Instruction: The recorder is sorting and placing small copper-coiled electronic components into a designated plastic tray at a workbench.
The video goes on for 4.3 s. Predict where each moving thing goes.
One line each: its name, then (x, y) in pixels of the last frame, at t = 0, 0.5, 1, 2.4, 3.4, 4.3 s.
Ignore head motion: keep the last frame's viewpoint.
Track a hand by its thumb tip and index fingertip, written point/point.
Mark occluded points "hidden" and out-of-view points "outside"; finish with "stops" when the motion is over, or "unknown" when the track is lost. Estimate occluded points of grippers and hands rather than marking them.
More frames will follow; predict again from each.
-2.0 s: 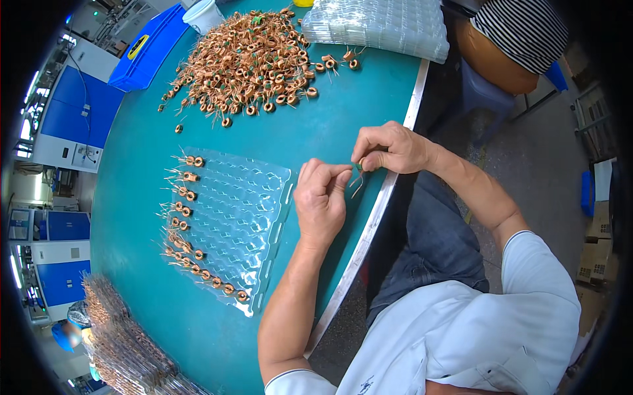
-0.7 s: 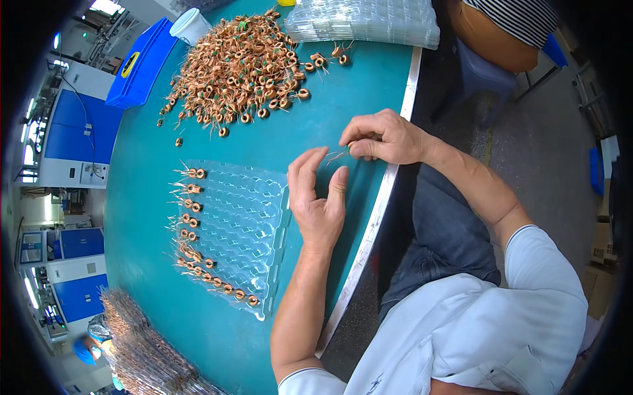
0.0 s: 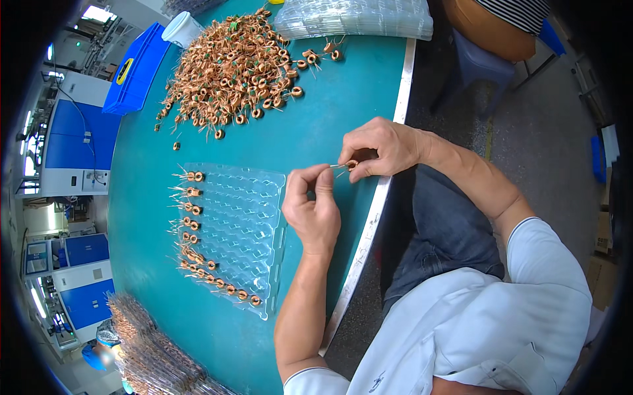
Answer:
copper-wound ring coil: (352, 165) (340, 168) (340, 171) (333, 161) (335, 156) (314, 129)
left hand: (325, 169)/(324, 171) (336, 167)/(325, 151) (346, 176)/(339, 163) (316, 173)/(318, 165) (317, 171)/(313, 159) (302, 168)/(303, 159)
right hand: (355, 184)/(348, 165) (336, 182)/(329, 166) (335, 166)/(331, 158) (331, 164)/(325, 159) (334, 162)/(327, 158) (303, 138)/(299, 133)

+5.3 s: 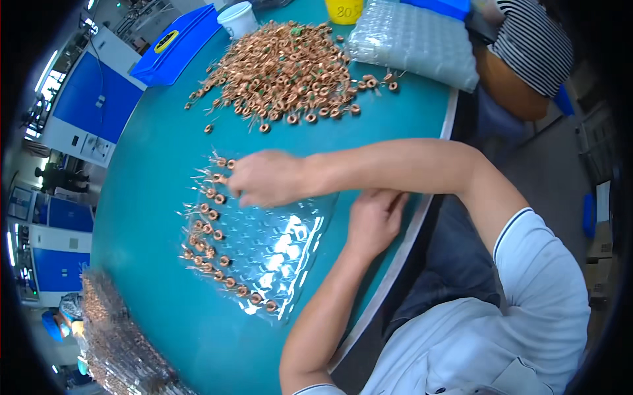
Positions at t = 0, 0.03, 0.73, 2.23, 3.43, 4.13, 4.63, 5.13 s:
copper-wound ring coil: (355, 110) (355, 110) (358, 106) (398, 164) (399, 176) (399, 170) (404, 177) (409, 159)
left hand: (404, 195)/(406, 187) (403, 192)/(405, 186) (414, 186)/(414, 180) (389, 185)/(395, 169) (401, 187)/(400, 179) (404, 181)/(404, 172) (404, 183)/(408, 175) (392, 173)/(381, 162)
right hand: (249, 200)/(245, 192) (263, 187)/(259, 179) (370, 111)/(368, 101) (405, 165)/(399, 161) (415, 178)/(410, 173) (414, 178)/(405, 163) (413, 189)/(409, 175) (411, 167)/(416, 150)

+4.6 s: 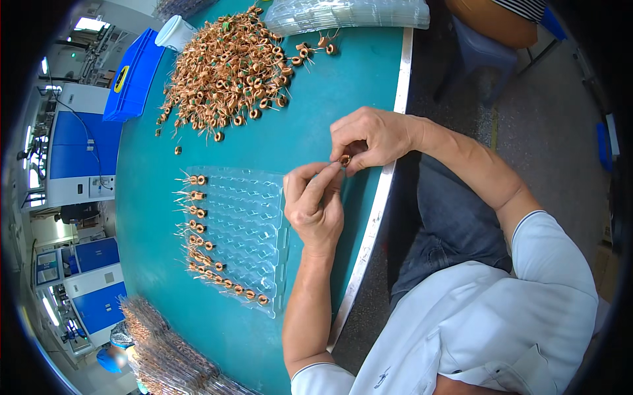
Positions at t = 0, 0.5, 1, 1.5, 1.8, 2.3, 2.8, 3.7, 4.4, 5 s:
copper-wound ring coil: (345, 159) (343, 139) (326, 170) (329, 176) (325, 172) (302, 169) (217, 194) (206, 232) stops
copper-wound ring coil: (331, 48) (331, 48) (331, 48) (331, 48) (331, 48) (331, 48) (331, 48) hidden (317, 60) (338, 106)
copper-wound ring coil: (323, 42) (323, 42) (323, 42) (323, 42) (323, 42) (323, 42) (323, 42) hidden (314, 51) (312, 95)
left hand: (335, 172)/(335, 163) (317, 166)/(306, 155) (333, 174)/(323, 162) (340, 175)/(328, 170) (335, 170)/(326, 165) (304, 167)/(297, 161) (294, 177)/(288, 165) (308, 168)/(308, 163) (314, 166)/(315, 160) (312, 165)/(301, 151)
right hand: (350, 174)/(339, 161) (339, 152)/(336, 132) (328, 159)/(321, 149) (324, 162)/(325, 157) (326, 158)/(329, 152) (308, 168)/(304, 160) (192, 202)/(199, 199) (306, 73)/(299, 59) (314, 69)/(313, 56) (329, 112)/(325, 105)

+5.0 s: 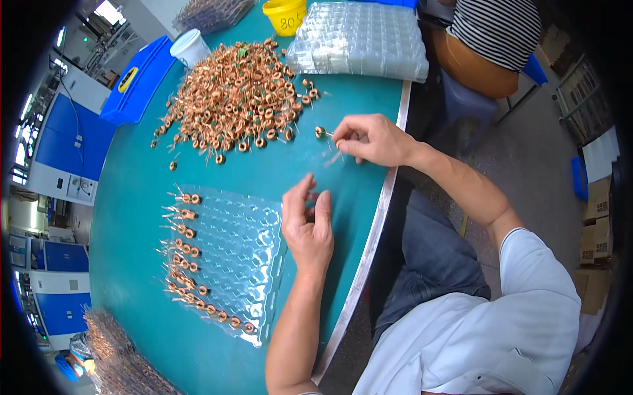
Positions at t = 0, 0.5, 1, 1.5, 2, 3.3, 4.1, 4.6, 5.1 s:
copper-wound ring coil: (342, 145) (352, 190) (346, 179) (349, 190) (352, 192) (345, 187) (344, 177) (336, 200) (325, 194)
copper-wound ring coil: (319, 132) (309, 141) stops
left hand: (325, 192)/(316, 178) (332, 201)/(334, 192) (342, 204)/(333, 189) (341, 203)/(335, 191) (344, 203)/(341, 194) (346, 198)/(342, 189) (347, 196)/(331, 178) (345, 200)/(338, 187) (329, 195)/(328, 187)
right hand: (343, 147)/(338, 141) (352, 194)/(346, 189) (347, 185)/(340, 180) (351, 195)/(344, 189) (357, 198)/(350, 192) (355, 193)/(351, 184) (351, 181)/(348, 167) (337, 180)/(330, 173) (327, 168)/(324, 169)

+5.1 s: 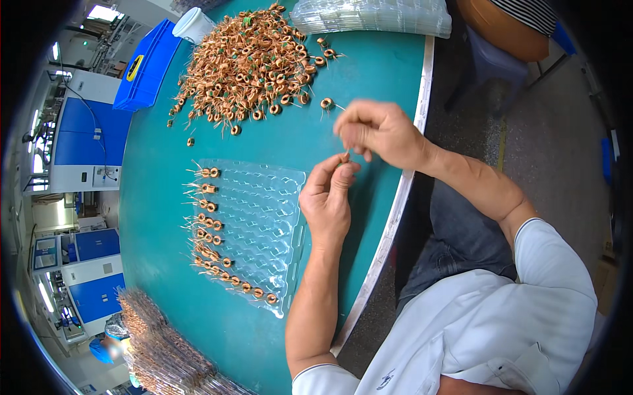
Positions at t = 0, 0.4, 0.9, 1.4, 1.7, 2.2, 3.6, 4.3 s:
copper-wound ring coil: (346, 160) (333, 152) (215, 200) (219, 208) stops
copper-wound ring coil: (326, 104) (326, 104) (326, 104) (326, 104) (326, 104) (330, 111) (346, 145) (343, 138)
left hand: (347, 163)/(346, 154) (324, 162)/(319, 149) (325, 175)/(322, 162) (323, 168)/(321, 157) (327, 164)/(326, 154) (332, 162)/(331, 151) (319, 161)/(311, 157) (326, 163)/(318, 156)
right hand: (342, 134)/(339, 135) (315, 151)/(318, 155) (191, 209)/(198, 205) (262, 120)/(260, 108) (329, 120)/(309, 107) (349, 107)/(320, 113) (342, 161)/(337, 148) (341, 148)/(336, 138)

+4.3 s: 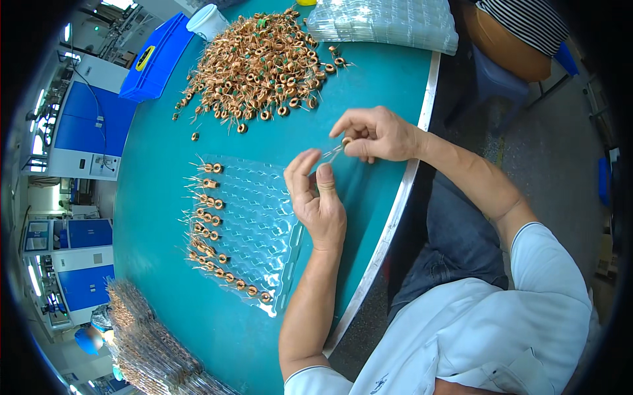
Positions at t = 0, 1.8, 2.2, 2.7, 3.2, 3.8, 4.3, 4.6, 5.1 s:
copper-wound ring coil: (347, 143) (350, 153) (340, 160) (354, 168) (340, 164) (243, 167) (223, 189) stops
left hand: (332, 164)/(325, 156) (340, 162)/(331, 155) (347, 162)/(339, 151) (361, 170)/(352, 169) (348, 163)/(342, 162) (311, 170)/(312, 164) (318, 171)/(319, 167) (326, 165)/(327, 161) (330, 164)/(331, 161)
right hand: (347, 150)/(342, 141) (350, 168)/(347, 149) (353, 155)/(345, 139) (346, 161)/(340, 153) (341, 137)/(334, 133) (218, 170)/(229, 169) (232, 166)/(229, 159) (303, 112)/(307, 94) (311, 65)/(313, 62)

